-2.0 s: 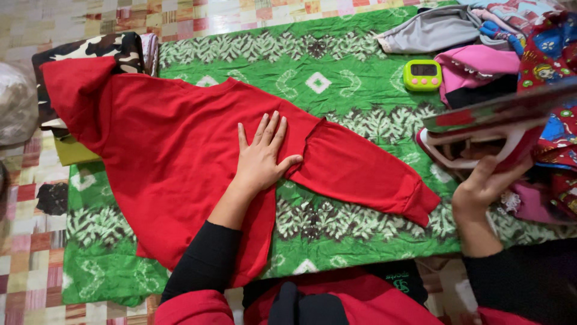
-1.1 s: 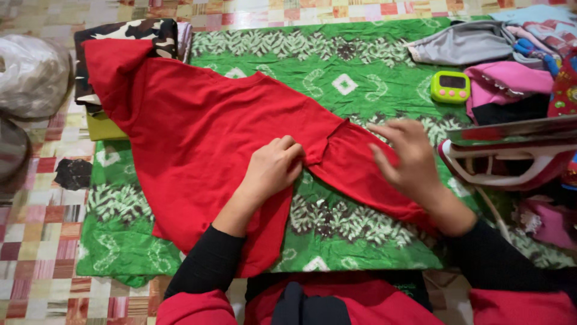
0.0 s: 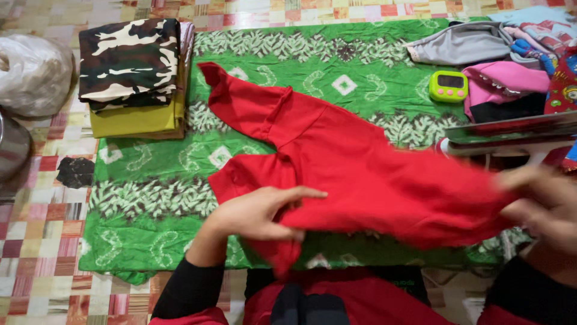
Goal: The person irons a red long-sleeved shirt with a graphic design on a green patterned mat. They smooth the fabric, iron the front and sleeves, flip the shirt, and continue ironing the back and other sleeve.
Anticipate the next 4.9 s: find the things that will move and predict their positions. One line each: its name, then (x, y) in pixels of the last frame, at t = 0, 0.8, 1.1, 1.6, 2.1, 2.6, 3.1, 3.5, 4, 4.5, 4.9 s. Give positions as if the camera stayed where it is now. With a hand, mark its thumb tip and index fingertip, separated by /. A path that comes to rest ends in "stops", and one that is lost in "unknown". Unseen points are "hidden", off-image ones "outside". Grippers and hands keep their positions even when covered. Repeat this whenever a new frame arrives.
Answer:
red long-sleeved shirt: (361, 181) (322, 191) (317, 168) (323, 176) (327, 161) (343, 206) (346, 205) (348, 197) (339, 192) (328, 203) (323, 199)
left hand: (286, 239)/(308, 198) (233, 178)/(230, 169) (225, 133)/(213, 120) (247, 175)/(237, 152) (264, 225)/(262, 215) (270, 181)/(274, 162) (296, 78)/(295, 67) (281, 41)/(253, 13) (327, 150)/(339, 125) (332, 149)/(334, 139) (332, 149)/(333, 136)
right hand: (496, 201)/(488, 184) (345, 95)/(351, 89) (404, 70)/(408, 60) (394, 143)/(404, 116) (450, 216)/(437, 190) (426, 217)/(412, 185) (381, 119)/(390, 110) (383, 114)/(394, 89) (367, 106)/(369, 85) (306, 48)/(312, 33) (317, 47)/(317, 18)

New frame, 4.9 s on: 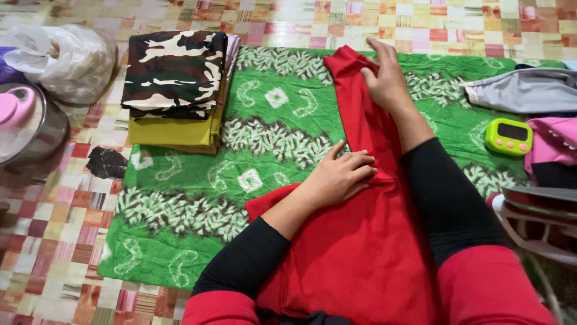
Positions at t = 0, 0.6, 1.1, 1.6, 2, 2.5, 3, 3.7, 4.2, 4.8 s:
red long-sleeved shirt: (352, 239) (365, 240) (382, 243) (374, 239) (377, 244) (372, 248) (373, 252) (382, 270) (382, 270) (379, 254)
left hand: (368, 186)/(371, 172) (366, 178)/(370, 162) (370, 82)/(363, 50) (368, 156)/(380, 115) (349, 204)/(364, 176) (260, 220)/(245, 207) (274, 245)/(288, 222) (306, 218)/(299, 186) (365, 218)/(360, 176) (366, 217)/(361, 177)
right hand: (364, 70)/(369, 40) (375, 171)/(383, 130) (371, 186)/(371, 148) (395, 163)/(404, 128) (445, 191)/(441, 164) (465, 241)/(477, 220) (462, 273)/(483, 267) (467, 241)/(475, 220) (447, 227)/(465, 216) (518, 304)/(514, 286)

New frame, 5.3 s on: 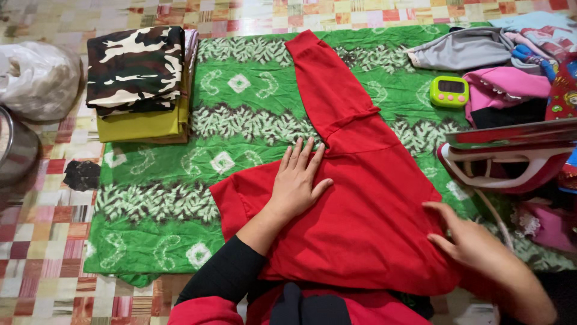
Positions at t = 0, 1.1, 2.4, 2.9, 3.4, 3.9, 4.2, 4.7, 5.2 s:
pink and white clothes iron: (508, 157) (508, 157) (508, 157) (505, 151) (408, 124) (312, 77) (327, 96) (332, 78) (334, 77)
left hand: (332, 181)/(321, 144) (329, 186)/(327, 158) (339, 151)/(337, 121) (338, 151)/(337, 121) (337, 151)/(319, 113) (335, 158)/(310, 117) (337, 160)/(312, 118) (330, 154)/(322, 121) (331, 155)/(323, 120)
right hand: (426, 237)/(428, 204) (351, 139)/(352, 115) (494, 179)/(531, 168) (497, 177)/(540, 167) (420, 127)/(430, 97) (307, 58)/(306, 38) (316, 77)/(318, 57) (331, 59)/(332, 40) (329, 57)/(332, 39)

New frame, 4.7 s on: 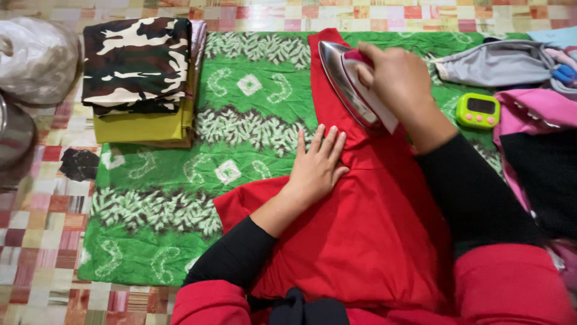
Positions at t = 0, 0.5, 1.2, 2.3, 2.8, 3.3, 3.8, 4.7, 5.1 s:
pink and white clothes iron: (356, 86) (357, 84) (333, 59) (348, 106) (398, 184) (373, 90) (410, 200) (373, 147) (416, 206)
left hand: (347, 169)/(342, 133) (348, 171)/(343, 133) (343, 169)/(345, 140) (345, 174)/(321, 118) (347, 171)/(328, 122) (347, 169)/(334, 125) (346, 172)/(330, 125) (341, 226)/(366, 213) (343, 237)/(365, 222)
right hand: (359, 68)/(362, 46) (356, 64)/(360, 42) (328, 36)/(334, 17) (343, 87)/(348, 64) (398, 180)/(402, 151) (371, 69)/(387, 57) (413, 196)/(413, 166) (371, 137)/(376, 116) (414, 207)/(416, 175)

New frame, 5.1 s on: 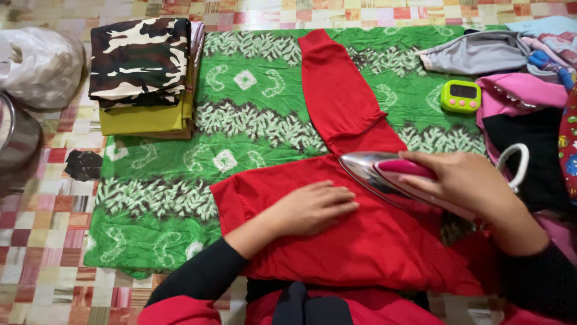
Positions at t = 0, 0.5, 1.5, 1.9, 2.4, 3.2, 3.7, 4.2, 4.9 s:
pink and white clothes iron: (401, 183) (367, 131) (340, 93) (350, 120) (424, 196) (522, 121) (514, 133) (517, 140) (520, 143)
left hand: (336, 220)/(356, 205) (356, 249)/(383, 222) (355, 252)/(382, 226) (356, 242)/(380, 228) (321, 180)/(332, 153) (320, 180)/(330, 153) (323, 180)/(333, 153) (325, 180)/(335, 151) (464, 206)/(493, 169)
right hand: (399, 183)/(400, 155) (365, 124)/(373, 106) (333, 80)/(350, 67) (346, 106)/(352, 94) (428, 184)/(434, 164) (494, 148)/(536, 135) (481, 168)/(493, 199) (479, 182)/(510, 177) (499, 219)/(515, 205)

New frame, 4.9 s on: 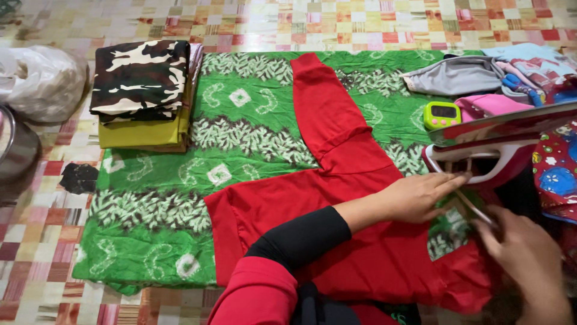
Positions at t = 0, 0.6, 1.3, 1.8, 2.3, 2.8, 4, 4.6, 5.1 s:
red long-sleeved shirt: (338, 226) (338, 226) (338, 226) (322, 212) (338, 143) (343, 146) (330, 172) (318, 165) (320, 172)
left hand: (444, 212)/(467, 175) (439, 205)/(461, 177) (230, 189)/(224, 162) (198, 173)/(201, 174) (249, 96)/(230, 73) (256, 168)/(248, 148) (217, 137)/(209, 123) (225, 110)/(217, 111) (249, 124)/(235, 103)
right hand: (479, 225)/(493, 212) (483, 226)/(490, 199) (357, 123)/(368, 105) (451, 102)/(459, 89) (363, 68)/(392, 25) (394, 189)/(395, 161) (382, 126)/(399, 94) (385, 93)/(399, 74) (392, 102)/(399, 80)

